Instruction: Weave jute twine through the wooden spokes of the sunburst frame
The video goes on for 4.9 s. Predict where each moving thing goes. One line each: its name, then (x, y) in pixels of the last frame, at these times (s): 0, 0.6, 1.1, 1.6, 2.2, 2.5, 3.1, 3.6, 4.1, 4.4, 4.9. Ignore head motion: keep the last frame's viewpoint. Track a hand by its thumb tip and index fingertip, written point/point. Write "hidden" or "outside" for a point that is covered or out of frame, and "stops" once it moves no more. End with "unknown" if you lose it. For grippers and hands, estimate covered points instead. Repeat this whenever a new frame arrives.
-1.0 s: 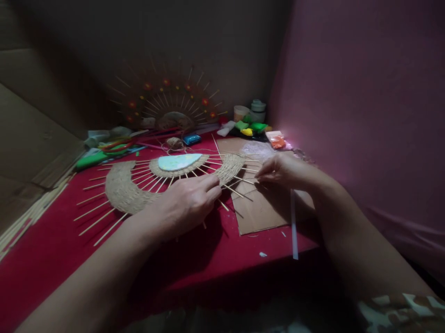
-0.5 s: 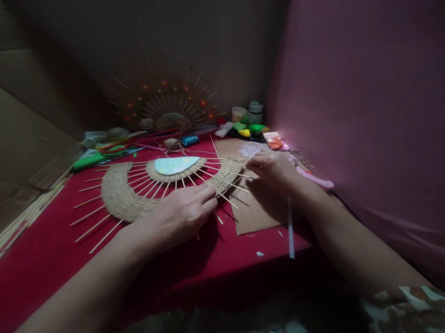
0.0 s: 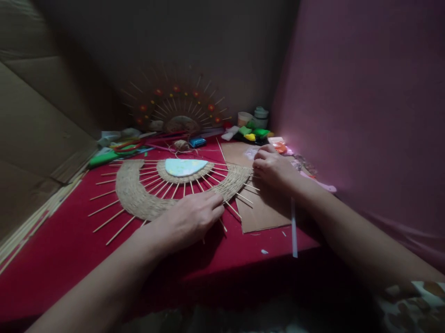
left hand: (217, 213)/(216, 218) (208, 213)/(207, 219) (215, 227)/(208, 232) (203, 208)/(202, 216) (233, 205)/(235, 181) (241, 234)/(239, 191) (242, 239)/(238, 199) (236, 224)/(234, 195) (239, 228)/(238, 200) (236, 224)/(237, 198) (242, 184)/(240, 190)
right hand: (252, 167)/(254, 174) (249, 170)/(244, 171) (253, 167)/(249, 169) (249, 172)/(245, 175) (248, 174)/(244, 175) (247, 173)/(245, 176) (247, 175)/(245, 179) (247, 175)/(245, 179) (247, 175)/(245, 179) (248, 175)/(246, 179) (250, 175)/(245, 175)

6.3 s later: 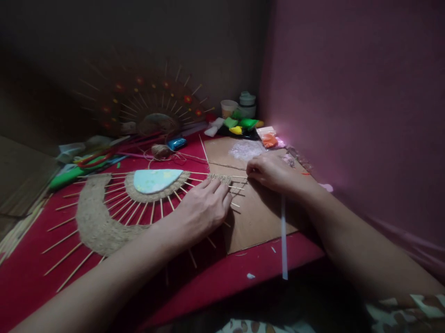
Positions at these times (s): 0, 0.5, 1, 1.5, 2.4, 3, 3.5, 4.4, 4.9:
strand of jute twine: (234, 167) (227, 167) (224, 160) (227, 174) (225, 177) (216, 182) (216, 186) stops
left hand: (227, 198)/(225, 199) (219, 200)/(219, 207) (218, 190)/(222, 184) (238, 183)/(239, 184) (222, 172)/(222, 178) (215, 181)/(213, 186) (217, 183)/(215, 187) stops
right hand: (252, 174)/(250, 179) (236, 170)/(235, 172) (234, 171)/(235, 178) (235, 176)/(230, 183) (236, 181)/(231, 183) (237, 181)/(232, 182) (219, 219)/(214, 225) stops

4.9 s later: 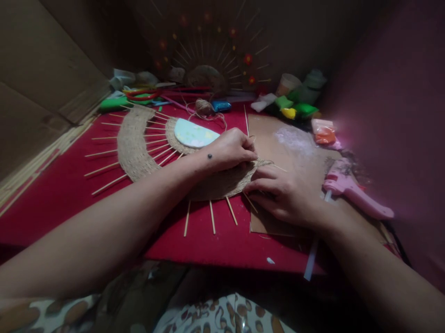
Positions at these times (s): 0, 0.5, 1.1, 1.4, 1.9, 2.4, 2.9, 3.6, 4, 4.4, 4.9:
woven sunburst frame with wooden spokes: (190, 150) (189, 150) (190, 147) (193, 148) (197, 149) (201, 152) (204, 151) (199, 148) (198, 151) (197, 152) (194, 154)
strand of jute twine: (257, 161) (256, 161) (260, 160) (267, 164) (265, 157) (285, 174) (280, 157) (255, 162) (247, 175) (251, 184) (253, 189)
left hand: (255, 159)/(253, 164) (254, 159)/(252, 164) (257, 160)/(252, 166) (270, 168)/(265, 173) (277, 181)/(278, 186) (295, 206)/(292, 205) (285, 180)/(272, 189) (257, 188)/(257, 196) (252, 198)/(251, 206) (254, 204)/(253, 212) (255, 210)/(254, 217)
right hand: (252, 194)/(244, 195) (255, 192)/(248, 194) (280, 172)/(275, 166) (287, 167)/(280, 169) (283, 164)/(275, 171) (282, 171)/(275, 172) (285, 172)/(274, 172) (288, 162)/(280, 165) (272, 199)/(265, 201) (272, 195)/(262, 186) (273, 191)/(262, 188)

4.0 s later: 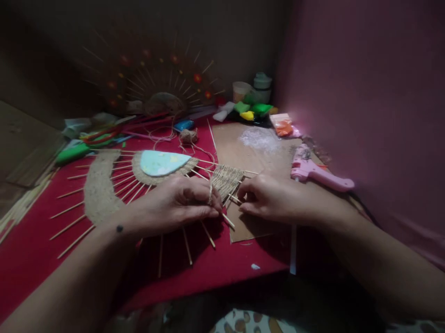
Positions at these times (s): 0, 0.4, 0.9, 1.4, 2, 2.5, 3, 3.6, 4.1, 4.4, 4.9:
woven sunburst frame with wooden spokes: (159, 181) (157, 184) (156, 185) (157, 183) (157, 186) (159, 169) (156, 185) (156, 189) (158, 189) (157, 191) (153, 193)
strand of jute twine: (210, 191) (217, 199) (219, 203) (216, 198) (219, 205) (195, 181) (185, 199) (173, 221) (178, 235) (190, 247) (197, 266)
left hand: (219, 213)/(222, 220) (223, 218)/(226, 225) (223, 225)/(227, 230) (225, 223)/(229, 226) (229, 255)/(228, 265) (203, 204)/(200, 214) unknown
right hand: (244, 205)/(240, 208) (243, 201)/(233, 195) (244, 196)/(235, 197) (242, 195)/(241, 201) (243, 194)/(240, 202) (247, 192)/(239, 196) (246, 191)/(240, 193) (210, 226)/(218, 221) (219, 221)/(221, 220) (218, 218)/(213, 214) (214, 223)/(212, 224)

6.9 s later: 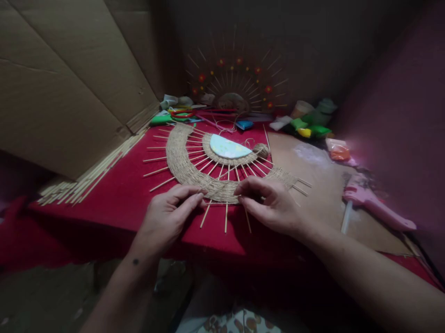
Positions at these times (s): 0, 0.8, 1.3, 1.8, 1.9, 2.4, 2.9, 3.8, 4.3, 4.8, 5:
woven sunburst frame with wooden spokes: (226, 165) (224, 166) (224, 166) (225, 167) (226, 167) (227, 168) (229, 163) (221, 165) stops
ball of jute twine: (261, 151) (261, 151) (261, 151) (261, 151) (261, 151) (261, 151) (261, 151) (261, 151) (244, 137) hidden hidden
strand of jute twine: (212, 190) (211, 193) (208, 196) (213, 211) (212, 213) (193, 191) (189, 178) (211, 180) (214, 180) (216, 180) (212, 182)
left hand: (204, 195)/(205, 191) (203, 196)/(205, 192) (194, 208)/(202, 203) (196, 236)/(206, 228) (192, 236)/(202, 228) (178, 194)/(181, 193) (179, 178)/(177, 184) (198, 194)/(198, 202) stops
right hand: (243, 199)/(237, 200) (223, 238)/(223, 237) (224, 224)/(222, 224) (224, 225)/(222, 223) (224, 225)/(223, 223) (226, 227)/(224, 227) (234, 224)/(235, 229) (255, 171)/(239, 163) (241, 134)/(240, 138) (254, 142)/(247, 141) (242, 166)/(231, 168)

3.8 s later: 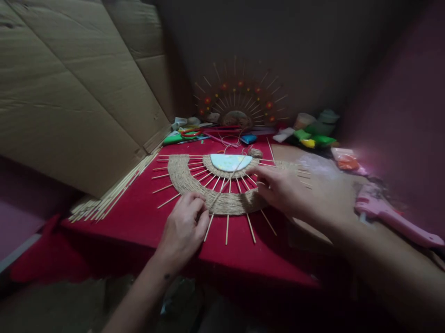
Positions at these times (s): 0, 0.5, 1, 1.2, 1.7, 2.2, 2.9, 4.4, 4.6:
strand of jute twine: (219, 194) (222, 194) (224, 194) (220, 197) (219, 198) (215, 203) (211, 204) (207, 193) (213, 190)
left hand: (207, 209)/(207, 217) (206, 210)/(208, 219) (206, 210)/(208, 218) (205, 209)/(206, 218) (202, 210)/(202, 217) (198, 210)/(199, 213) (198, 219)/(198, 226) (194, 198)/(196, 204) (199, 204)/(201, 209)
right hand: (260, 185)/(245, 177) (246, 148)/(245, 152) (259, 156)/(251, 155) (248, 180)/(238, 182) (245, 197)/(236, 200) (235, 209)/(226, 212) (218, 240)/(222, 241) (244, 233)/(247, 244) (259, 224)/(260, 233)

